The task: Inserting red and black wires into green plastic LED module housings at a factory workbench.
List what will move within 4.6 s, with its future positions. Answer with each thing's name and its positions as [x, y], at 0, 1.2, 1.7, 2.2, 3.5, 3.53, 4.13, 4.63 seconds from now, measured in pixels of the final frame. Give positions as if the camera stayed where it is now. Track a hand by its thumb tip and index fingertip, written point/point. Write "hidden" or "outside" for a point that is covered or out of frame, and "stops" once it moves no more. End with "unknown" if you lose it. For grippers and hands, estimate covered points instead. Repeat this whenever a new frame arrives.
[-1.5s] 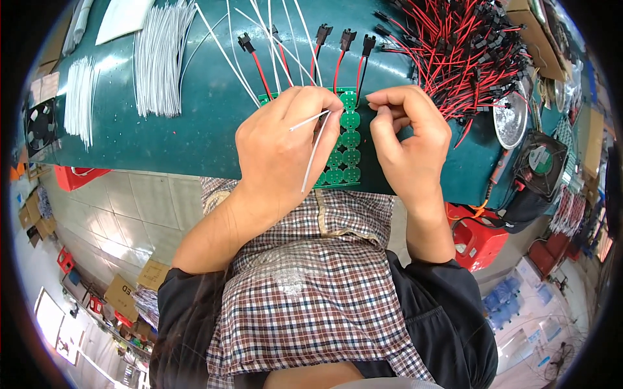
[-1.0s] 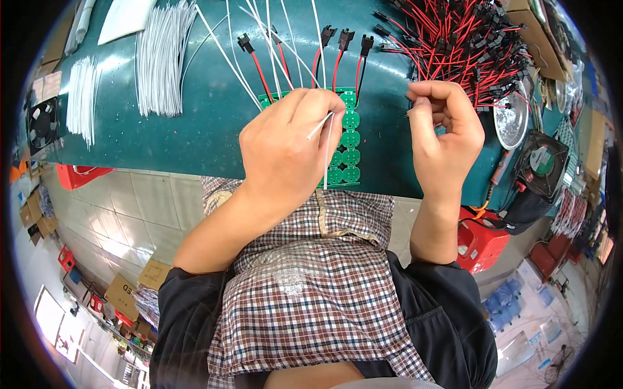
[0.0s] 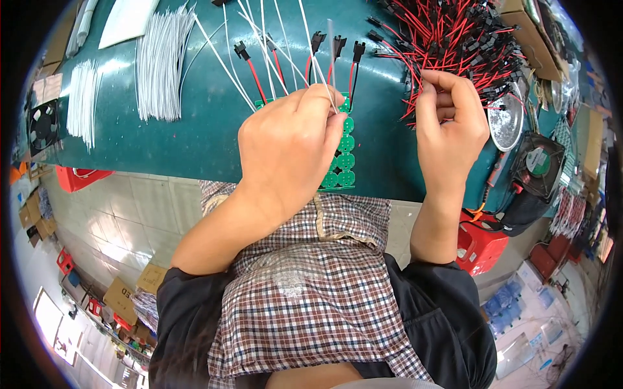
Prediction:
red and black connector wire: hidden [418, 110] [318, 158] [313, 161] [286, 112] [283, 109] [265, 107] [257, 104]
pair of white wires: [327, 73] [344, 54] stops
pair of white wires: hidden hidden hidden [162, 82] [240, 169] [239, 168] [241, 166] [252, 160]
left hand: [336, 119]/[331, 108] [100, 104]/[97, 106] [92, 118]/[88, 122] [158, 84]/[153, 90] [262, 145]/[259, 137] [264, 144]/[260, 135] [271, 144]/[266, 136] [273, 140]/[269, 134]
right hand: [427, 88]/[426, 78] [410, 109]/[411, 101] [316, 152]/[314, 141] [318, 151]/[317, 141] [304, 136]/[298, 114] [304, 136]/[298, 114] [302, 136]/[306, 130] [351, 126]/[358, 123]

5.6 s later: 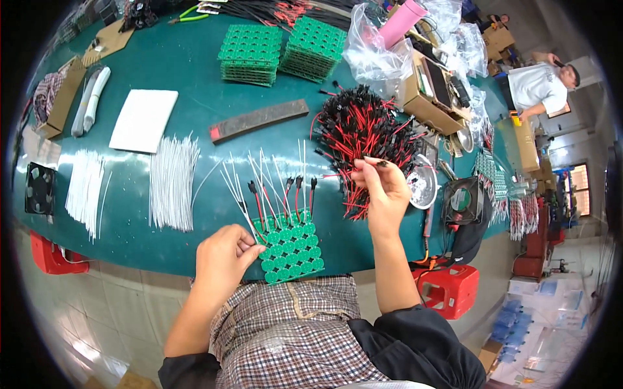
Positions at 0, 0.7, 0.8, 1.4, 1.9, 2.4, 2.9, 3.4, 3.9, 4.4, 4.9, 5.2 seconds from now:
red and black connector wire: [358, 170] [353, 205] [348, 205] [348, 210] [353, 217] [344, 231] [295, 248] [294, 249] [285, 244] [283, 234] [274, 221] [273, 218]
pair of white wires: hidden hidden [109, 191] [106, 199] [108, 185] [129, 189] [154, 194] [146, 185] [193, 224] [252, 236] [270, 235] [272, 236]
left hand: [257, 252]/[243, 247] [102, 213]/[97, 215] [104, 212]/[98, 214] [99, 206]/[95, 208] [104, 202]/[100, 202] [159, 191]/[152, 198] [163, 192]/[157, 199] [156, 194]/[153, 200] [213, 238]/[208, 232] [257, 251]/[252, 248] [276, 244]/[272, 241] [278, 243]/[275, 241]
right hand: [361, 168]/[361, 161] [353, 200]/[353, 198] [348, 201]/[347, 198] [346, 204]/[346, 200] [348, 208]/[348, 204] [336, 223]/[341, 219] [293, 240]/[297, 238] [292, 240]/[297, 237] [290, 239]/[290, 234] [291, 236]/[292, 230] [293, 228]/[299, 227] [368, 191]/[374, 185]

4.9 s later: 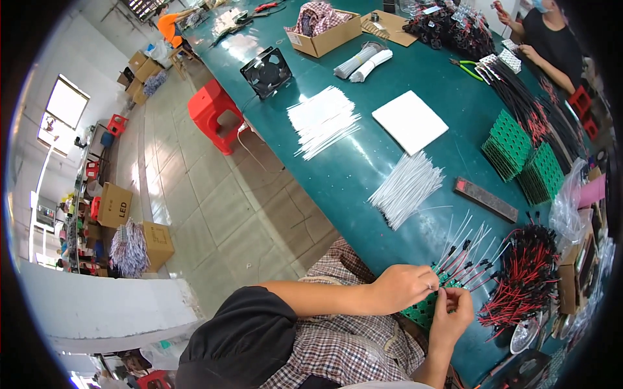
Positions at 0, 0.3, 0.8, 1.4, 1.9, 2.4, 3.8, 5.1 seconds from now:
red and black connector wire: hidden hidden hidden [498, 311] [496, 309] [496, 308] [454, 316] [455, 313]
pair of white wires: [428, 282] [428, 284] [412, 290] [407, 282] [410, 281] [410, 283] [456, 258] [456, 258]
left hand: [428, 291]/[430, 287] [430, 292]/[431, 289] [421, 289]/[427, 286] [419, 286]/[424, 284] [419, 285]/[424, 282] [419, 285]/[424, 283] [394, 196]/[387, 189] [375, 181]/[366, 180]
right hand: [443, 292]/[447, 294] [496, 310]/[503, 310] [502, 305]/[508, 300] [499, 314]/[505, 309] [498, 312]/[503, 307] [491, 307]/[494, 298] [443, 307]/[447, 304] [444, 305]/[448, 303]

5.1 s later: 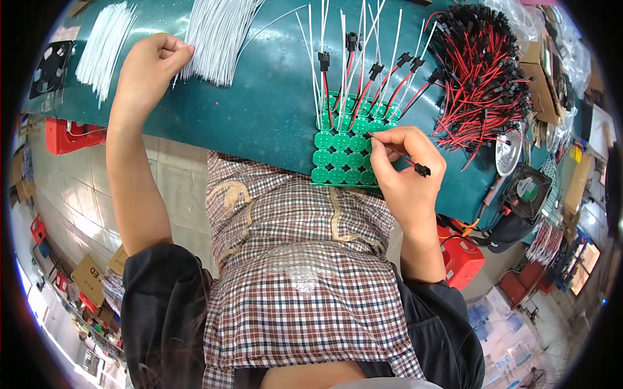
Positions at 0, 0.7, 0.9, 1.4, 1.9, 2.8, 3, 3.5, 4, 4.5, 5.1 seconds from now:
red and black connector wire: [399, 154] [391, 141] [391, 121] [389, 106] [375, 99] stops
red and black connector wire: hidden hidden hidden hidden hidden hidden hidden [480, 126] [451, 130] [409, 162] [411, 160]
pair of white wires: [182, 58] [187, 55] [189, 51] [183, 59] [275, 145] [307, 153] [306, 153] [309, 154] [354, 88] [362, 78] [372, 82]
left hand: [189, 47]/[182, 53] [194, 43]/[187, 50] [199, 44]/[190, 54] [200, 63]/[203, 55] [319, 135]/[321, 125] [339, 137]/[343, 132] [339, 138]/[342, 133] [340, 138]/[342, 135] [347, 133]/[338, 130] [347, 127]/[344, 126] [173, 49]/[165, 49]
right hand: [378, 144]/[382, 139] [375, 135]/[378, 131] [373, 136]/[379, 132] [375, 131]/[379, 128] [372, 132]/[379, 129] [470, 136]/[476, 137] [469, 130]/[476, 131] [475, 130]/[481, 129] [446, 130]/[451, 128] [387, 145]/[395, 139] [393, 146]/[398, 139]

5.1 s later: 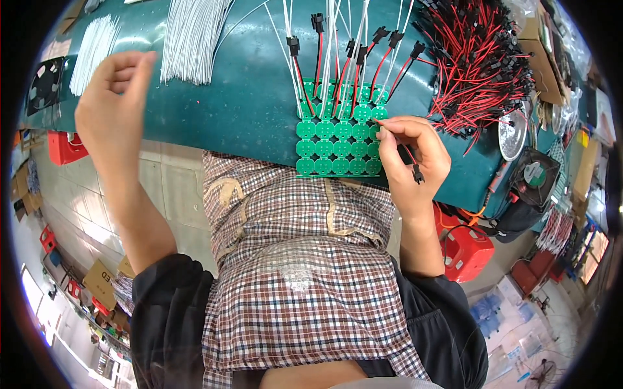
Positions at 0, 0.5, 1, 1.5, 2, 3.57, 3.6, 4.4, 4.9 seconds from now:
red and black connector wire: [404, 146] [398, 151] [399, 144] [401, 136] [382, 117] [373, 88] stops
pair of white wires: hidden hidden hidden [140, 47] [186, 55] [294, 156] [293, 156] [300, 154] [301, 145]
left hand: [151, 58]/[144, 59] [99, 75]/[93, 81] [101, 76]/[95, 82] [130, 59]/[125, 63] [182, 56]/[176, 63] [337, 130]/[339, 123] [336, 130]/[339, 123] [339, 129]/[342, 124] [341, 127]/[342, 123]
right hand: [385, 133]/[389, 125] [382, 135]/[389, 129] [382, 133]/[389, 129] [382, 131]/[391, 128] [376, 119]/[383, 116] [471, 114]/[469, 109] [470, 113]/[466, 108] [443, 122]/[450, 112] [449, 122]/[456, 116]

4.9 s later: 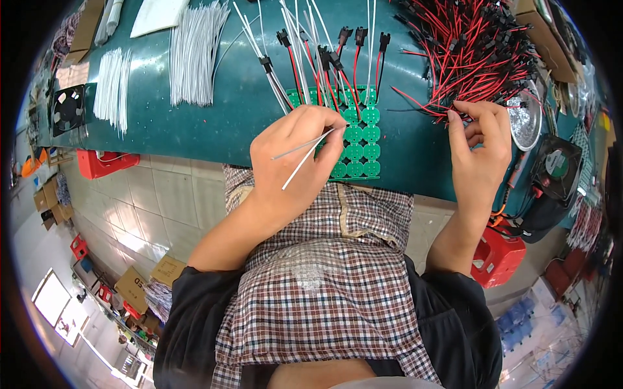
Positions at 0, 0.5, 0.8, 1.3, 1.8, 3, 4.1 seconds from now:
red and black connector wire: hidden hidden [443, 87] [435, 63] [447, 80] [434, 123] [422, 121]
pair of white wires: [306, 152] [309, 141] [339, 87] [347, 67] [349, 66] [360, 65] [360, 65]
left hand: [337, 130]/[335, 127] [341, 129]/[337, 128] [350, 126]/[337, 124] [348, 124]/[337, 125] [342, 132]/[332, 132] [119, 90]/[113, 95] [173, 71]/[171, 74]
right hand: [454, 115]/[460, 107] [455, 115]/[462, 107] [446, 93]/[453, 92] [441, 80]/[446, 85] [447, 80]/[452, 92] [421, 125]/[427, 123] [398, 125]/[408, 125]

